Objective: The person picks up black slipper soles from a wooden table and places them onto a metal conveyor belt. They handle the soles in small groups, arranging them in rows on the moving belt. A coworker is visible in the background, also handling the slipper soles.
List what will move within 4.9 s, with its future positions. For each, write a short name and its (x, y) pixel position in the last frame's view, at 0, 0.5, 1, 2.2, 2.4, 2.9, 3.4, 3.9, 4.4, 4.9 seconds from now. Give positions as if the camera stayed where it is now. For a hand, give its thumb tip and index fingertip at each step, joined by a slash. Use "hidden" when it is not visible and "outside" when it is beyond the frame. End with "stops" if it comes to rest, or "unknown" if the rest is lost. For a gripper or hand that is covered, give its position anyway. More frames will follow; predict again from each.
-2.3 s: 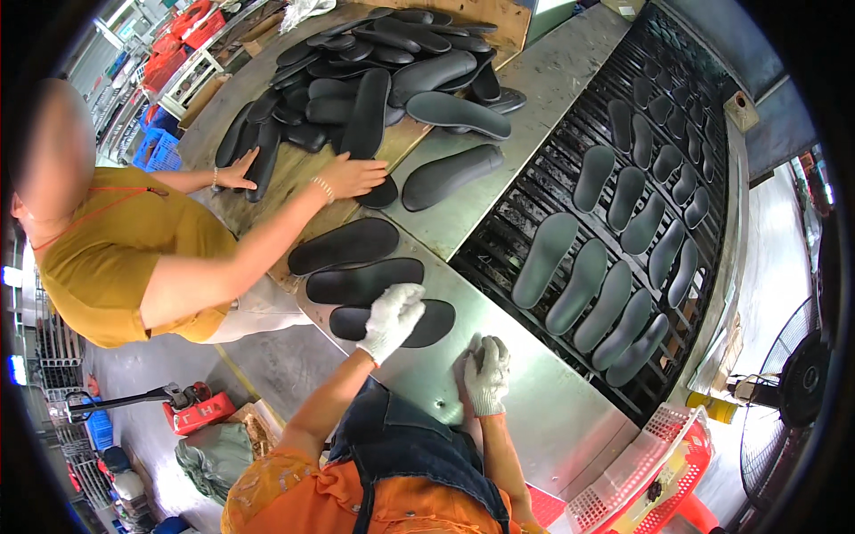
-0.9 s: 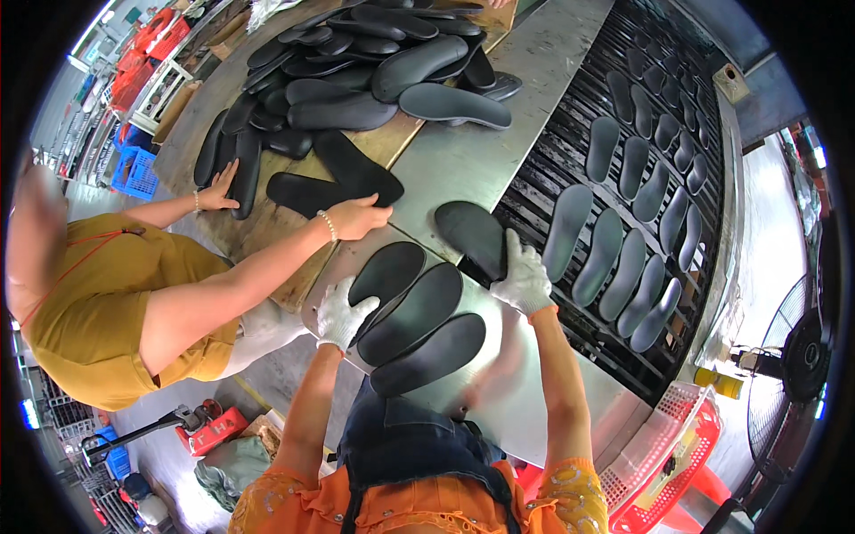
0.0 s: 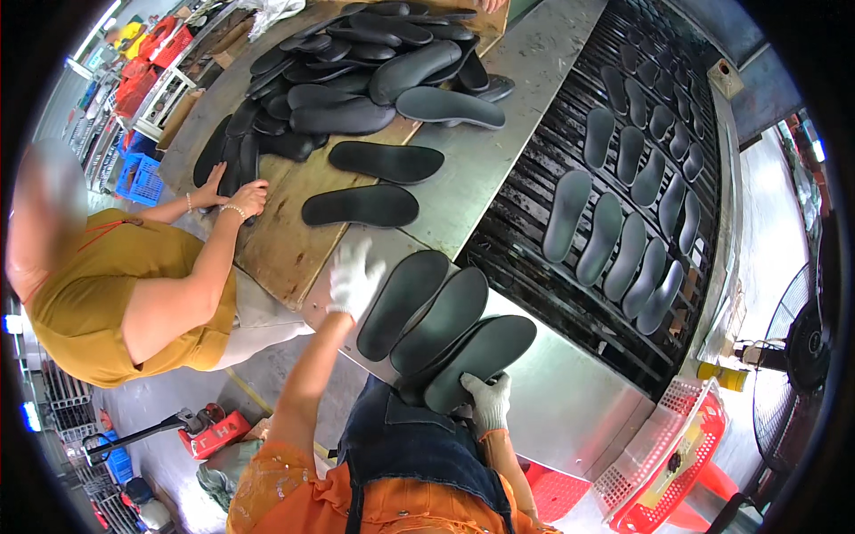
black slipper sole: (361, 206) (379, 231) (397, 312) (452, 331) (511, 323) (567, 287) (547, 260) (565, 273) (560, 258) (557, 232)
black slipper sole: (401, 303) (401, 303) (432, 309) (453, 334) (503, 331) (567, 284) (558, 276) (576, 274) (591, 253) (591, 253)
black slipper sole: (440, 319) (440, 319) (457, 320) (505, 348) (561, 347) (642, 301) (652, 292) (652, 292) (652, 292) (628, 264)
black slipper sole: (430, 375) (430, 375) (448, 336) (481, 338) (529, 336) (590, 327) (603, 335) (615, 315) (635, 307) (644, 289)
black slipper sole: (480, 362) (486, 355) (477, 327) (503, 332) (556, 328) (633, 321) (647, 322) (652, 333) (660, 323) (660, 323)
left hand: (383, 266)/(370, 241) (377, 228)/(364, 214) (389, 306)/(388, 294) (442, 335)/(442, 315) (494, 321)/(495, 305) (547, 280)/(546, 273) (519, 252)/(521, 244) (534, 266)/(535, 256) (528, 251)/(526, 245) (508, 262)/(499, 243)
right hand: (466, 379)/(484, 372) (472, 371)/(477, 360) (464, 341)/(475, 329) (488, 351)/(496, 338) (539, 344)/(539, 333) (620, 329)/(617, 322) (635, 333)/(636, 329) (641, 346)/(646, 342) (609, 314)/(634, 307) (591, 305)/(620, 288)

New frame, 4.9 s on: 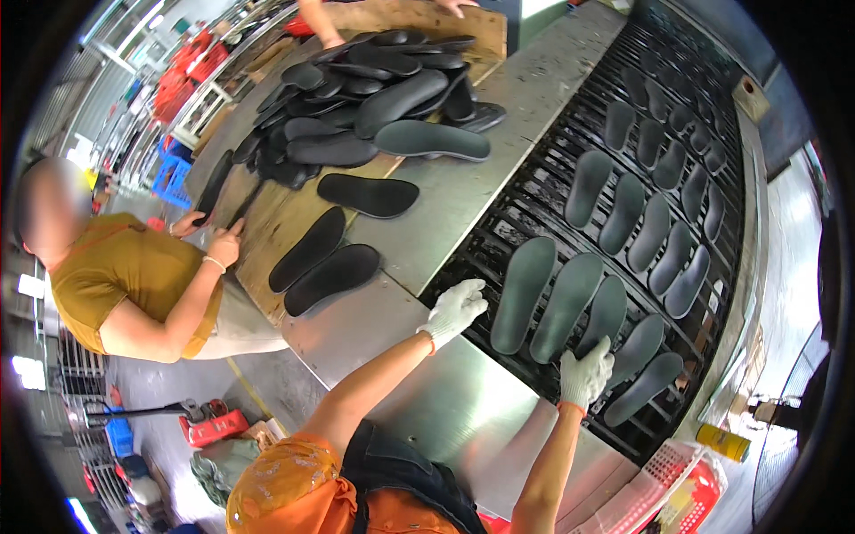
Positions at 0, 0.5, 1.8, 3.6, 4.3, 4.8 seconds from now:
black slipper sole: (604, 316) (640, 248) stops
black slipper sole: (307, 248) (307, 248) (307, 248) (356, 326) (509, 336) (508, 331)
black slipper sole: (331, 279) (331, 279) (331, 279) (363, 341) (520, 357) (540, 356)
black slipper sole: hidden (288, 264) (410, 266) (376, 348) (531, 375) (588, 353)
black slipper sole: (367, 195) (367, 195) (424, 218) (393, 351) (547, 366) (590, 380)
black slipper sole: (433, 140) (433, 140) (440, 233) (402, 353) (570, 385) (608, 394)
left hand: (482, 303)/(478, 283) (388, 276)/(386, 263) (415, 222)/(401, 221) (369, 347)/(370, 329) (513, 346)/(512, 333) (510, 320)/(506, 318)
right hand: (571, 356)/(608, 339) (468, 307)/(485, 280) (419, 271)/(434, 254) (397, 371)/(408, 351) (559, 391)/(565, 372) (603, 400)/(606, 391)

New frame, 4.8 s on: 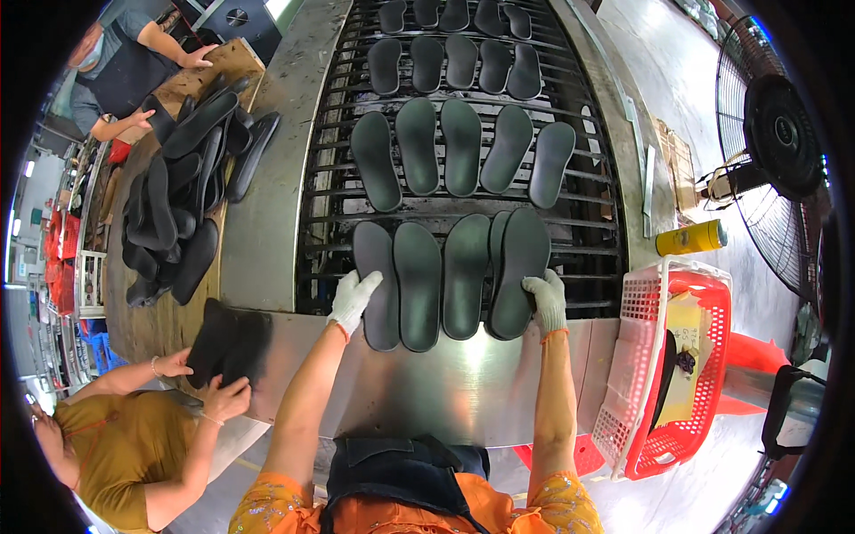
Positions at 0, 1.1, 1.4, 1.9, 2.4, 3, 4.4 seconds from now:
black slipper sole: (375, 284) (365, 267) (357, 263) (353, 184) stops
black slipper sole: (417, 286) (404, 249) stops
black slipper sole: (501, 271) (521, 256) (517, 248) (482, 179) stops
black slipper sole: (520, 272) (559, 253) (518, 238) stops
black slipper sole: hidden hidden hidden (121, 266) (121, 266) (121, 266) (206, 361)
black slipper sole: hidden hidden (224, 283) (224, 283) (224, 283) (224, 283) (275, 301)
black slipper sole: hidden (227, 347) (227, 347) (227, 347) (242, 340) (304, 332) (326, 329)
black slipper sole: hidden (271, 370) (271, 370) (272, 365) (286, 363) (338, 345) (354, 339)
black slipper sole: hidden (223, 360) (223, 360) (223, 360) (253, 360) (311, 358) (329, 364)
left hand: (378, 273)/(379, 274) (367, 256)/(366, 256) (363, 270)/(355, 258) (268, 344)/(252, 332) (250, 361)/(232, 345) (305, 359)/(299, 342) (282, 344)/(277, 336)
right hand: (524, 280)/(523, 271) (574, 277)/(586, 268) (521, 296)/(532, 280) (363, 378)/(361, 364) (280, 391)/(296, 375) (311, 370)/(317, 343) (333, 370)/(339, 342)

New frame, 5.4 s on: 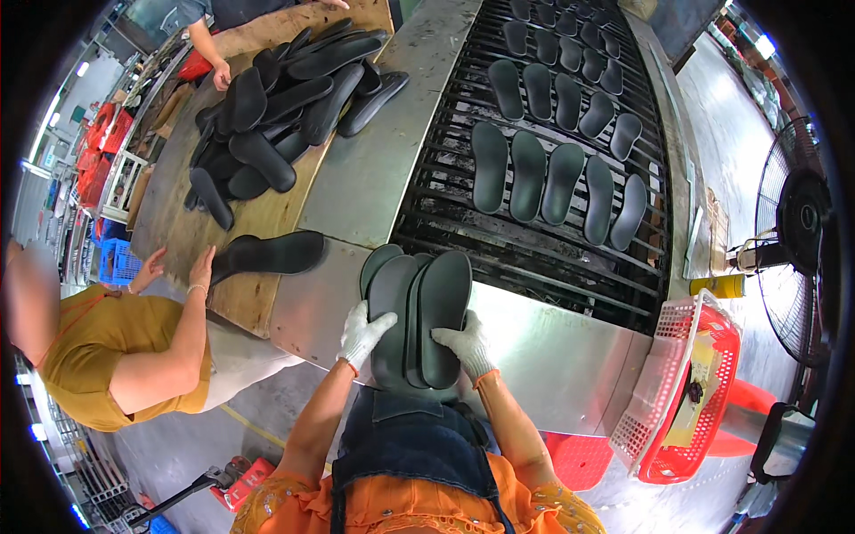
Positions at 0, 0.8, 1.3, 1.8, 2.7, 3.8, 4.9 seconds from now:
black slipper sole: (391, 320) (397, 321) (410, 313) (474, 284) (468, 225) (459, 211) (486, 178)
black slipper sole: (375, 274) (383, 276) (393, 271) (464, 247) (517, 205) stops
black slipper sole: (415, 318) (414, 323) (436, 315) (492, 293) (533, 254) (550, 227) (566, 203)
black slipper sole: (430, 320) (431, 321) (453, 314) (515, 289) (583, 258) (587, 217) (587, 217)
black slipper sole: (444, 318) (444, 319) (469, 314) (530, 291) (604, 263) (620, 228) (620, 228)
left hand: (394, 318)/(368, 302) (399, 323)/(384, 309) (410, 327)/(400, 309) (465, 291)/(461, 275) (455, 221)/(458, 216) (442, 238)/(434, 220) (341, 297)/(331, 282)
right hand: (437, 331)/(450, 317) (439, 332)/(446, 322) (459, 328)/(462, 312) (516, 304)/(517, 287) (599, 275)/(600, 273) (523, 247)/(551, 236) (422, 339)/(431, 324)

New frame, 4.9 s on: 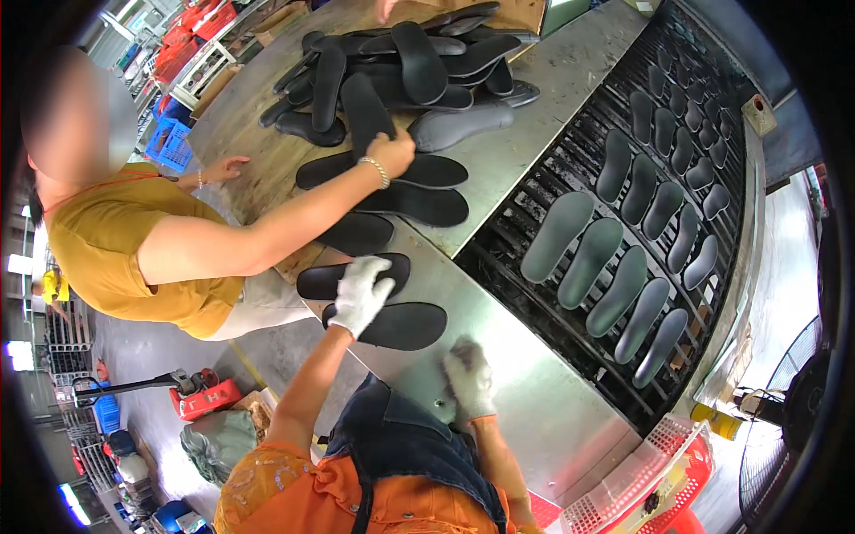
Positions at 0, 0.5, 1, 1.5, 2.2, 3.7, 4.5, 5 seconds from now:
black slipper sole: (390, 324) (394, 314) (418, 312) (447, 288) (437, 220) (528, 365) (626, 347) (649, 342)
black slipper sole: (350, 276) (372, 295) (402, 311) (413, 300) (414, 219) (493, 347) (598, 329) (614, 329)
black slipper sole: hidden (402, 154) (402, 154) (410, 161) hidden (503, 350) (618, 296) (618, 296)
black slipper sole: (412, 204) (412, 204) (412, 204) (412, 204) (426, 172) (484, 341) (577, 295) (571, 283)
left hand: (389, 283)/(386, 264) (374, 294)/(364, 281) (405, 289)/(404, 285) (420, 179)/(418, 160) (415, 191)/(413, 159) (472, 339)/(474, 314) (558, 286)/(557, 268) (543, 270)/(537, 259)
right hand: (448, 355)/(462, 343) (412, 321)/(418, 322) (412, 319)/(423, 311) (443, 297)/(448, 291) (434, 233)/(441, 227) (505, 367)/(512, 350) (617, 344)/(615, 338) (609, 351)/(639, 352)

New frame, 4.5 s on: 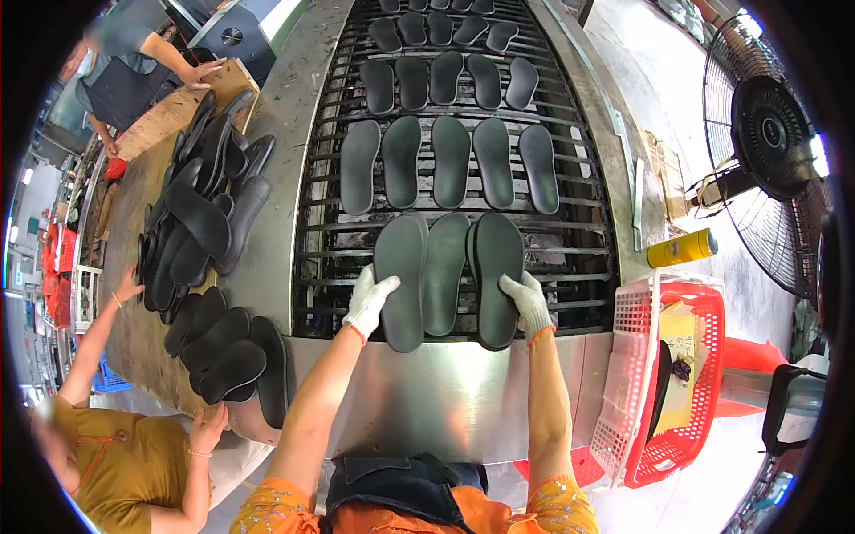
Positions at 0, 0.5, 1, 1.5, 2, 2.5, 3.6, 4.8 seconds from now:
black slipper sole: (498, 280) (514, 256) (543, 253) (491, 250) stops
black slipper sole: (481, 274) (495, 262) (504, 269) (494, 250) (408, 258) stops
black slipper sole: (401, 282) (392, 274) (391, 256) (391, 256) (375, 239) (316, 251) stops
dark grey slipper sole: hidden (377, 260) (341, 262) (345, 257) (301, 248) stops
black slipper sole: (271, 371) (271, 371) (271, 371) (271, 371) (271, 371) (266, 352) (266, 383) (291, 359)
black slipper sole: hidden hidden hidden hidden hidden (200, 348) (215, 333) (261, 389)
black slipper sole: hidden hidden (212, 354) (212, 354) (212, 354) (212, 354) (212, 354) (273, 386)
black slipper sole: hidden hidden (240, 377) (240, 377) (240, 377) (240, 377) (240, 377) (305, 398)
left hand: (395, 279)/(389, 263) (378, 275)/(370, 269) (331, 261)/(324, 261) (339, 268)/(327, 255) (351, 351)/(348, 342) (271, 364)/(265, 357) (219, 348)/(200, 334) (263, 392)/(249, 379)
right hand: (501, 277)/(500, 270) (495, 291)/(533, 264) (536, 287)/(565, 263) (481, 294)/(502, 268) (383, 276)/(399, 250) (333, 360)/(341, 338) (275, 401)/(276, 387) (298, 388)/(297, 352)

